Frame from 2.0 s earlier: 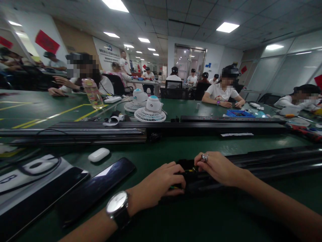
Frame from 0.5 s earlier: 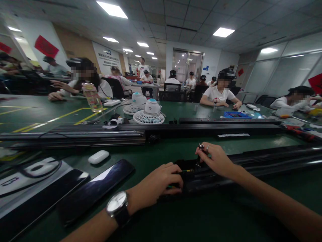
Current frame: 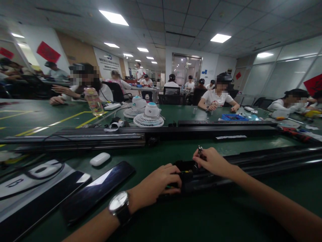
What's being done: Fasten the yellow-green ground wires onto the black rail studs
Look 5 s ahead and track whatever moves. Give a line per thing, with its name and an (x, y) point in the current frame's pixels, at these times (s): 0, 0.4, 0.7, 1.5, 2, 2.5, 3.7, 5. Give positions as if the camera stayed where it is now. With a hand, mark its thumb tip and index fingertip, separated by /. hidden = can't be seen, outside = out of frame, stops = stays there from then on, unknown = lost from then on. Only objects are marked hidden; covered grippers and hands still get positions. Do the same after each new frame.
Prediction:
small metal hand driver: (199, 155) (200, 155) (199, 159) (200, 167) (203, 172) (204, 172) (203, 168) (200, 158)
left hand: (180, 192)/(181, 190) (180, 186)/(184, 180) (177, 179)/(182, 176) (179, 194)/(183, 192) (179, 208)/(184, 201) (182, 210)/(179, 206) (182, 209)/(181, 205) unknown
right hand: (194, 158)/(195, 162) (191, 159)/(193, 163) (190, 165)/(193, 166) (193, 176)/(196, 177) (194, 179)/(196, 179) (194, 177)/(196, 177) (194, 174)/(197, 178) (195, 166)/(196, 165)

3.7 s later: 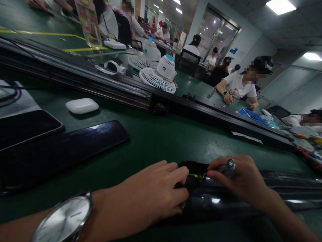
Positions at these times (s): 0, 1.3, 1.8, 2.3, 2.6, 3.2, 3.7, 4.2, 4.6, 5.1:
small metal hand driver: (224, 169) (220, 153) (219, 159) (221, 155) (226, 156) (222, 171) (227, 167) (222, 170) (235, 175) (224, 167)
right hand: (208, 172)/(209, 176) (215, 162)/(210, 159) (214, 168)/(211, 163) (214, 168)/(212, 163) (213, 168)/(215, 166) (210, 177)/(207, 176) (213, 175)/(212, 173) (208, 176)/(209, 175) (219, 179)/(212, 178) (211, 176)/(212, 174)

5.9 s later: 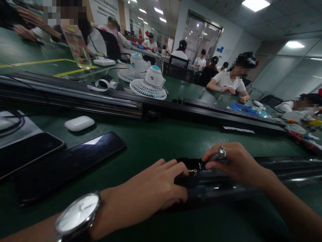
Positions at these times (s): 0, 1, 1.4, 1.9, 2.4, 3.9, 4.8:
small metal hand driver: (216, 156) (210, 162) (218, 160) (214, 159) (212, 159) (211, 161) (214, 158)
left hand: (175, 198)/(183, 205) (176, 198)/(183, 199) (179, 192)/(190, 183) (178, 194)/(188, 179) (178, 192)/(188, 179) (179, 190)/(188, 178) (178, 189)/(188, 179)
right hand: (206, 166)/(205, 165) (200, 170)/(200, 169) (208, 167)/(204, 166) (203, 166)/(202, 167) (203, 167)/(202, 168) (201, 169)/(200, 170) (204, 166)/(203, 168)

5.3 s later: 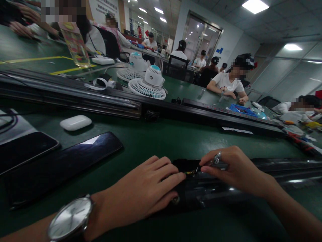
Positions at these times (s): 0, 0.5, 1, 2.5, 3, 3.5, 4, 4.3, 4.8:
right hand: (202, 171)/(201, 172) (203, 173)/(199, 173) (207, 169)/(204, 170) (200, 170)/(199, 173) (201, 171)/(199, 173) (204, 173)/(198, 174) (207, 166)/(204, 169) (208, 165)/(206, 168) (203, 170)/(203, 172)

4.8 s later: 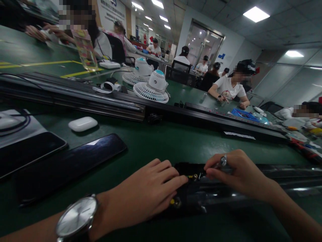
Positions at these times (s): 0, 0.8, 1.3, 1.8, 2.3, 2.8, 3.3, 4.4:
small metal hand driver: (218, 165) (214, 169) (220, 168) (215, 169) (223, 167) (215, 171) (219, 167) (213, 170)
right hand: (206, 173)/(205, 175) (204, 176)/(201, 177) (209, 176)/(205, 176) (204, 178)/(203, 177) (212, 173)/(208, 172) (206, 178)/(203, 177) (209, 177)/(207, 177) (204, 177)/(202, 178)

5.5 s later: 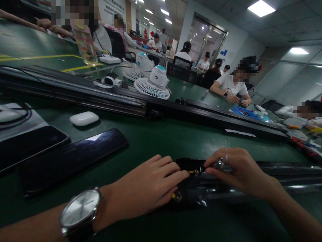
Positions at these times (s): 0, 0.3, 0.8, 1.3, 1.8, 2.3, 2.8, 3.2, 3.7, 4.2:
small metal hand driver: (216, 165) (215, 165) (214, 165) (221, 166) (217, 163) (219, 157) (214, 160) (214, 162) (216, 157) (213, 164)
right hand: (207, 173)/(206, 171) (206, 172)/(205, 171) (206, 170)/(205, 172) (210, 171)/(205, 171) (207, 167)/(206, 169) (209, 164)/(208, 167) (205, 165)/(205, 169) (206, 167)/(202, 170) (207, 162)/(207, 167) (205, 167)/(203, 171)

